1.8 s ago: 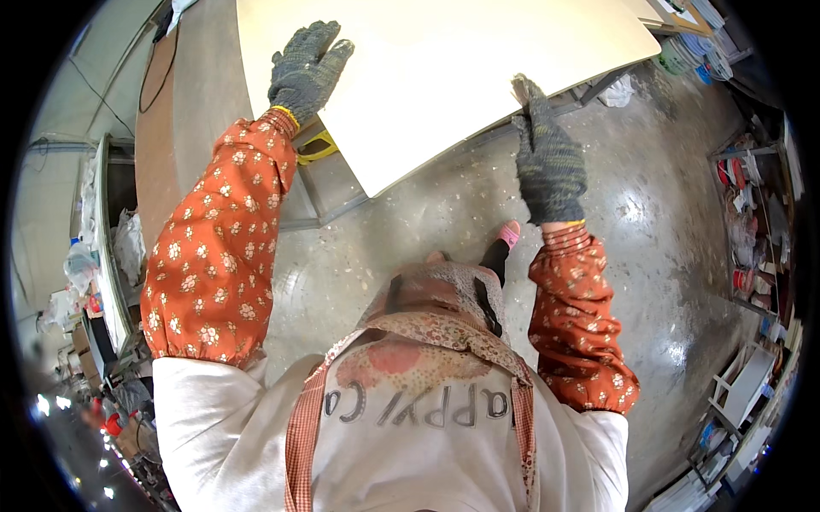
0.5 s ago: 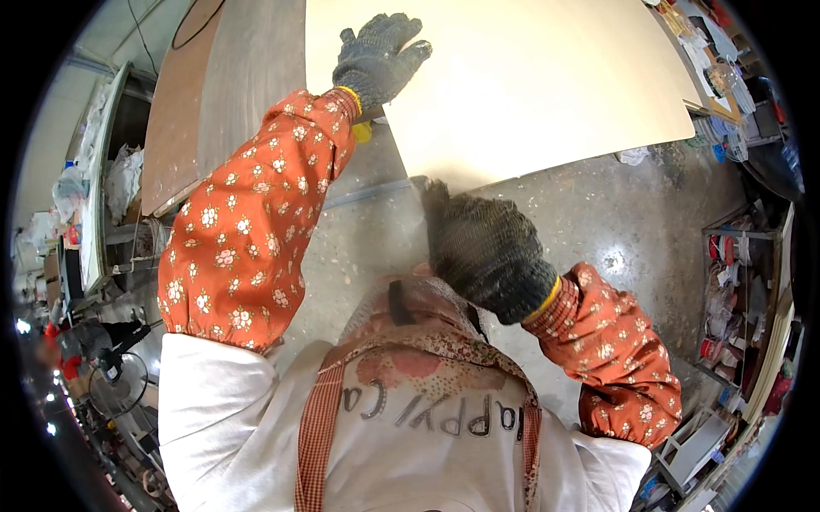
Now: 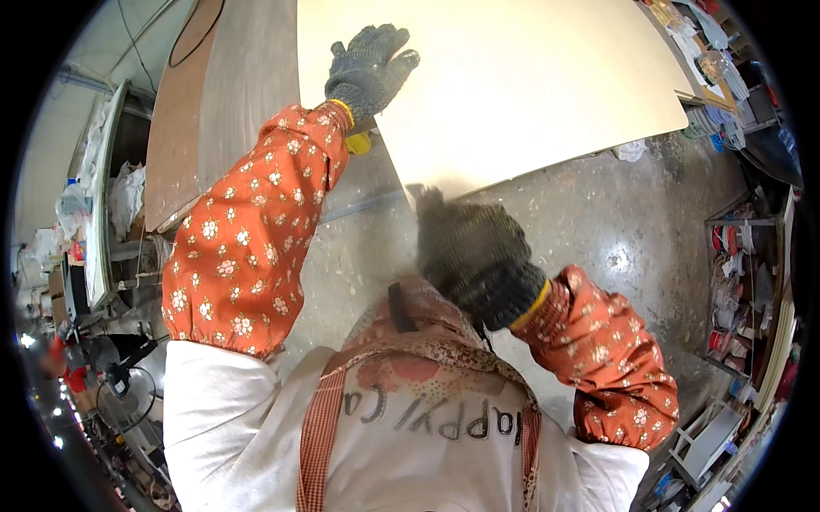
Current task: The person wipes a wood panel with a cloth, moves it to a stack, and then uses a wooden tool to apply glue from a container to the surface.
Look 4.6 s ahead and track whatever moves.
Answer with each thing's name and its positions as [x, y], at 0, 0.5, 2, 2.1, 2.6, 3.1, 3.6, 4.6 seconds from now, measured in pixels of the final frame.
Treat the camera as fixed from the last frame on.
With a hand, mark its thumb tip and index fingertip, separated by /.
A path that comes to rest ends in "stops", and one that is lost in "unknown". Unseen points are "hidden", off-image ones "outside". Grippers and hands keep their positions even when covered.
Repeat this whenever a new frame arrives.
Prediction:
small dark scraper blade: [415, 191] [409, 191] [411, 190] [403, 186] [410, 184] [412, 178] [472, 183] [482, 180]
left hand: [411, 60]/[397, 34] [410, 60]/[397, 35] [411, 60]/[398, 35] [410, 60]/[397, 35] [412, 60]/[400, 35] [412, 61]/[401, 36] [400, 63]/[389, 38] [372, 67]/[345, 40]
right hand: [427, 226]/[429, 190] [420, 245]/[424, 209] [414, 240]/[427, 213] [413, 231]/[424, 205] [417, 240]/[422, 196] [416, 231]/[428, 201] [476, 223]/[485, 202] [540, 200]/[544, 171]

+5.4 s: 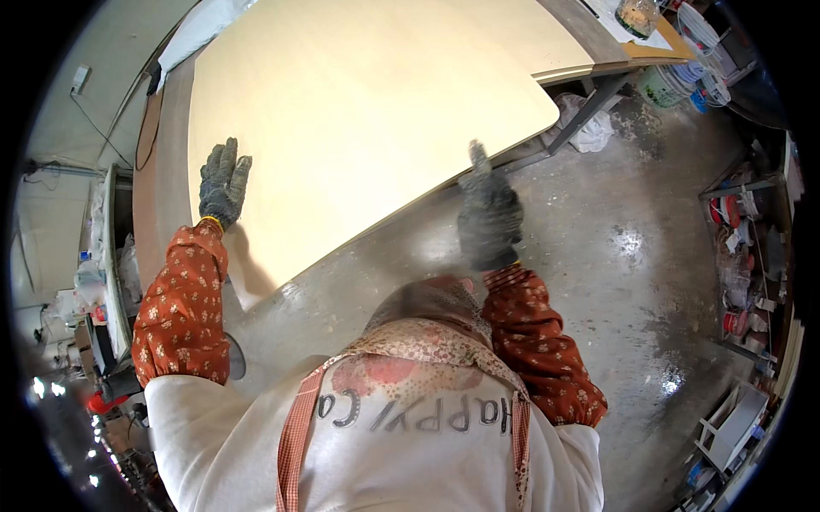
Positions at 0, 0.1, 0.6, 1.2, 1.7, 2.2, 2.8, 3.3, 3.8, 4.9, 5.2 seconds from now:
small dark scraper blade: [474, 150] [396, 204] [433, 184] [308, 268] [279, 292] [285, 277] [394, 196] [357, 227] [422, 165] [363, 251] [375, 255]
left hand: [244, 164]/[230, 142] [244, 163]/[230, 141] [249, 166]/[234, 146] [266, 155]/[248, 135] [270, 146]/[253, 128] [268, 144]/[251, 124] [248, 151]/[254, 130] [243, 155]/[253, 135] [244, 157]/[253, 137] [287, 159]/[281, 129] [412, 158]/[424, 131]
right hand: [466, 188]/[475, 173] [421, 215]/[416, 192] [421, 218]/[425, 182] [333, 275]/[322, 252] [306, 274]/[302, 249] [313, 267]/[310, 246] [370, 230]/[399, 211] [370, 241]/[383, 229] [381, 220]/[410, 191] [358, 271]/[378, 250] [362, 272]/[385, 254]

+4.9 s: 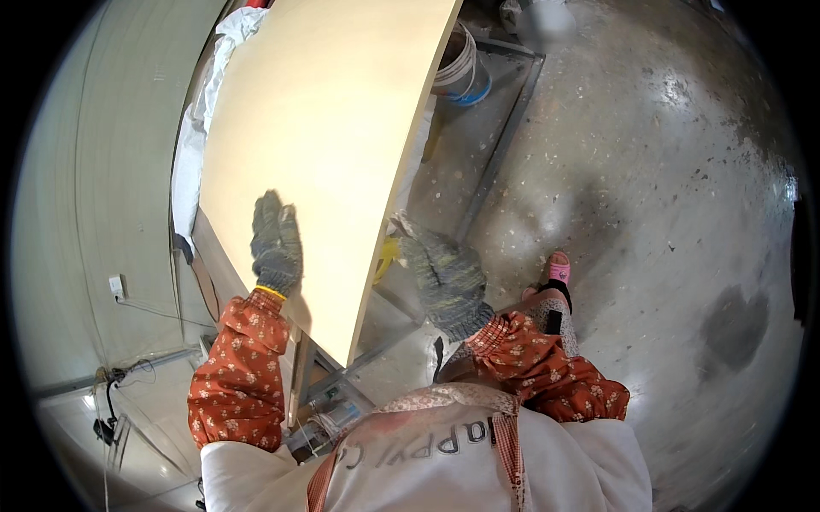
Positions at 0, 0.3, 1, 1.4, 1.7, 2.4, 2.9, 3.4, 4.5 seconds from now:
small dark scraper blade: [392, 228] [406, 223] [405, 207] [401, 220] [405, 196] [406, 208] [417, 181] [427, 155] [398, 261]
left hand: [288, 210]/[271, 193] [367, 113]/[354, 86] [370, 105]/[359, 80] [374, 111]/[361, 84] [371, 104]/[358, 78] [376, 106]/[364, 80] [378, 106]/[365, 82] [379, 105]/[366, 79] [381, 114]/[388, 91]
right hand: [404, 254]/[406, 216] [408, 250]/[416, 214] [400, 239]/[416, 201] [403, 254]/[404, 222] [399, 238]/[418, 196] [408, 232]/[418, 198] [412, 213]/[423, 177] [415, 205]/[425, 166] [394, 287]/[406, 250]

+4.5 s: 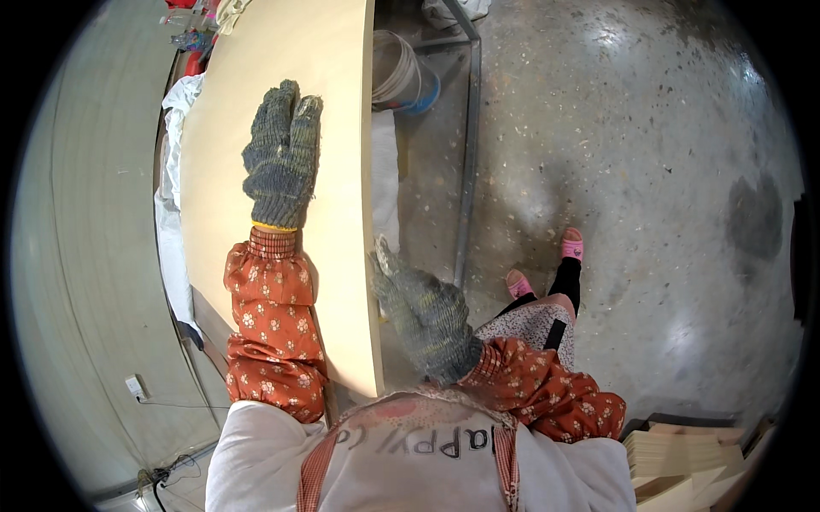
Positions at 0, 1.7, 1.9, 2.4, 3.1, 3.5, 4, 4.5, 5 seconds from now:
small dark scraper blade: [374, 261] [391, 97] [392, 66] [414, 34] outside [305, 14] [259, 51] [245, 57] [275, 48]
left hand: [312, 118]/[310, 91] [324, 117]/[297, 95] [325, 117]/[297, 93] [326, 126]/[294, 97] [267, 91]/[232, 88] [259, 96]/[227, 95] [256, 98]/[226, 104] [255, 99]/[226, 104] [252, 105]/[221, 111]
right hand: [379, 293]/[379, 246] [396, 115]/[392, 89] [398, 81]/[400, 59] [397, 5]/[399, 4] outside [304, 5]/[316, 1] [268, 40]/[269, 41] [248, 51]/[251, 51] [280, 38]/[286, 37]

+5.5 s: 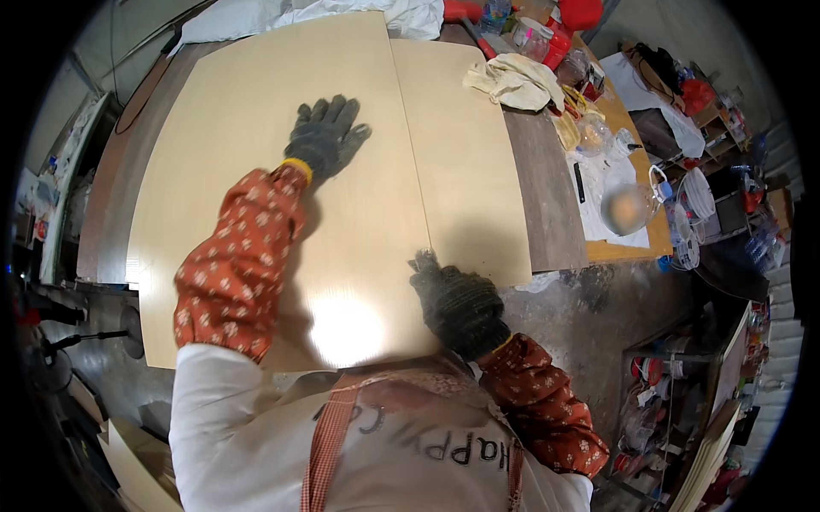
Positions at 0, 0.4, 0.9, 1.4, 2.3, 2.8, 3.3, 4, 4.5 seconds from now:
small dark scraper blade: [415, 265] [464, 250] [405, 212] [467, 179] hidden hidden hidden hidden hidden
crumpled cream cloth: [516, 81] [516, 81] [516, 81] [516, 81] [500, 76] [478, 54] [439, 229] [372, 249] [363, 272]
left hand: [363, 133]/[354, 104] [358, 155]/[363, 136] [354, 164]/[361, 145] [368, 170]/[361, 141] [448, 279]/[416, 252] [397, 286]/[350, 271] [447, 283]/[433, 242] [376, 289]/[349, 270] [376, 298]/[356, 292]
right hand: [424, 284]/[430, 260] [475, 277]/[467, 256] [405, 225]/[413, 212] [472, 191]/[472, 181] [504, 88]/[519, 57] [519, 48]/[510, 38] [523, 209]/[510, 184] [388, 213]/[368, 204] [349, 230]/[331, 227]

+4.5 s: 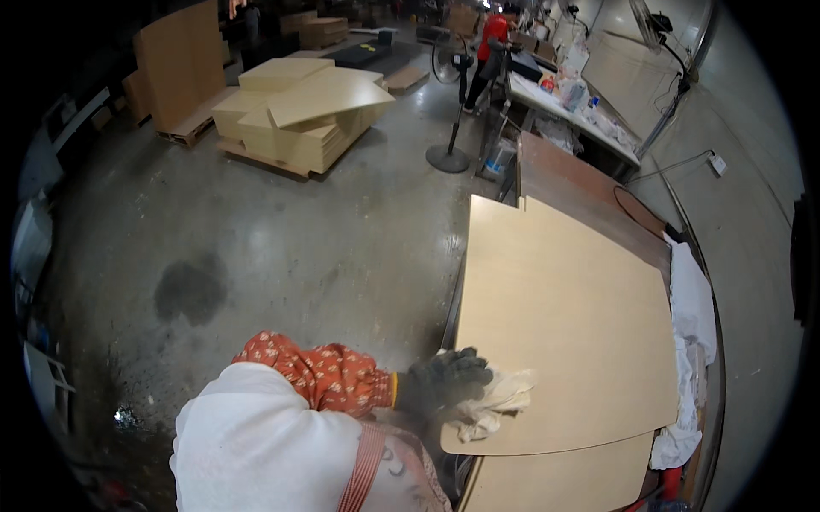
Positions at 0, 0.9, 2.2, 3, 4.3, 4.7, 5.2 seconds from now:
crumpled cream cloth: [491, 399] [497, 240] [528, 408] [530, 386] [527, 369] [522, 374] [532, 415]
tan sanding block: hidden [569, 410] [423, 418] [443, 476] outside outside outside
left hand: [464, 404]/[475, 389] [476, 267]/[479, 249] [505, 407]/[536, 394] [505, 382]/[533, 368] [506, 365]/[529, 356] [509, 370]/[531, 364] [513, 410]/[543, 414]
right hand: [528, 396]/[533, 382] [582, 402]/[586, 383] [413, 414]/[440, 414] [432, 499]/[453, 495] outside outside outside

